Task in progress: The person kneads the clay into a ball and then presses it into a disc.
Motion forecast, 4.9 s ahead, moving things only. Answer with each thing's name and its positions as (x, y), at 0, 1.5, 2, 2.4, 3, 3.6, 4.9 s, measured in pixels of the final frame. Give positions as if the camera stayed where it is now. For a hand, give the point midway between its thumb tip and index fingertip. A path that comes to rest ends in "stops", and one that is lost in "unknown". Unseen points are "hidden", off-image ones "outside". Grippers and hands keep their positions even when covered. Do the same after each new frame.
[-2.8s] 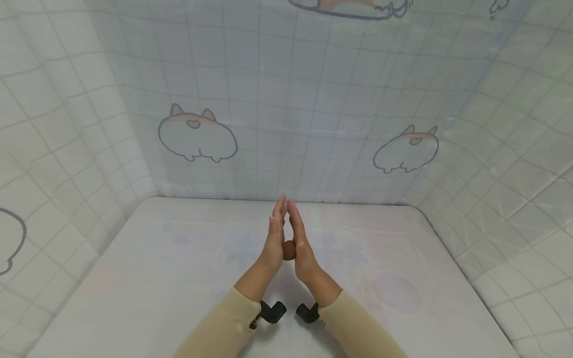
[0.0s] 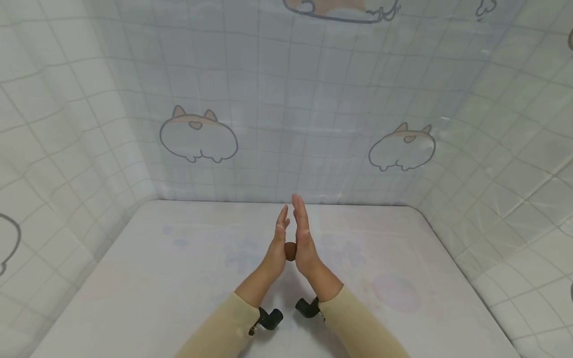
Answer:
left hand: (273, 214) (269, 206) (270, 209) (272, 213) (265, 205) (273, 212) (272, 210)

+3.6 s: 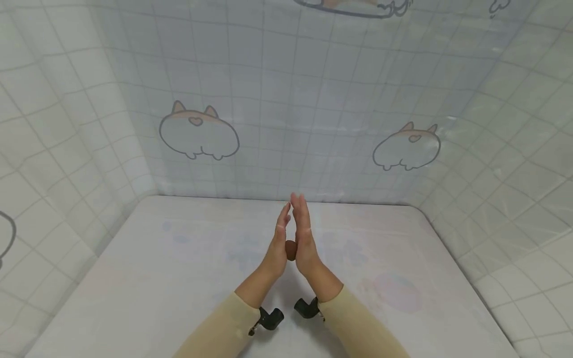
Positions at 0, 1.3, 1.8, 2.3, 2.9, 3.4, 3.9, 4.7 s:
left hand: (275, 213) (274, 211) (275, 216) (266, 205) (262, 202) (276, 213) (263, 204) (265, 209)
right hand: (299, 213) (302, 222) (297, 211) (292, 219) (288, 228) (292, 220) (292, 220) (289, 214)

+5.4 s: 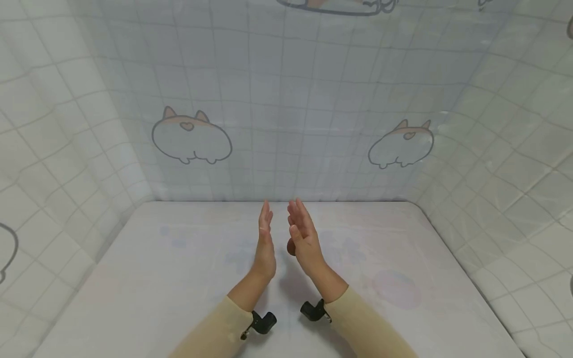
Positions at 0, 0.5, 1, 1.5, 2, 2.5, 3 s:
brown clay ball: (292, 247) hidden hidden hidden hidden hidden (347, 267)
left hand: (255, 213) (255, 219) (249, 244) (237, 253) (223, 252) (222, 251) unknown
right hand: (286, 213) (289, 218) (309, 244) (319, 247) (313, 247) (313, 247) (328, 241)

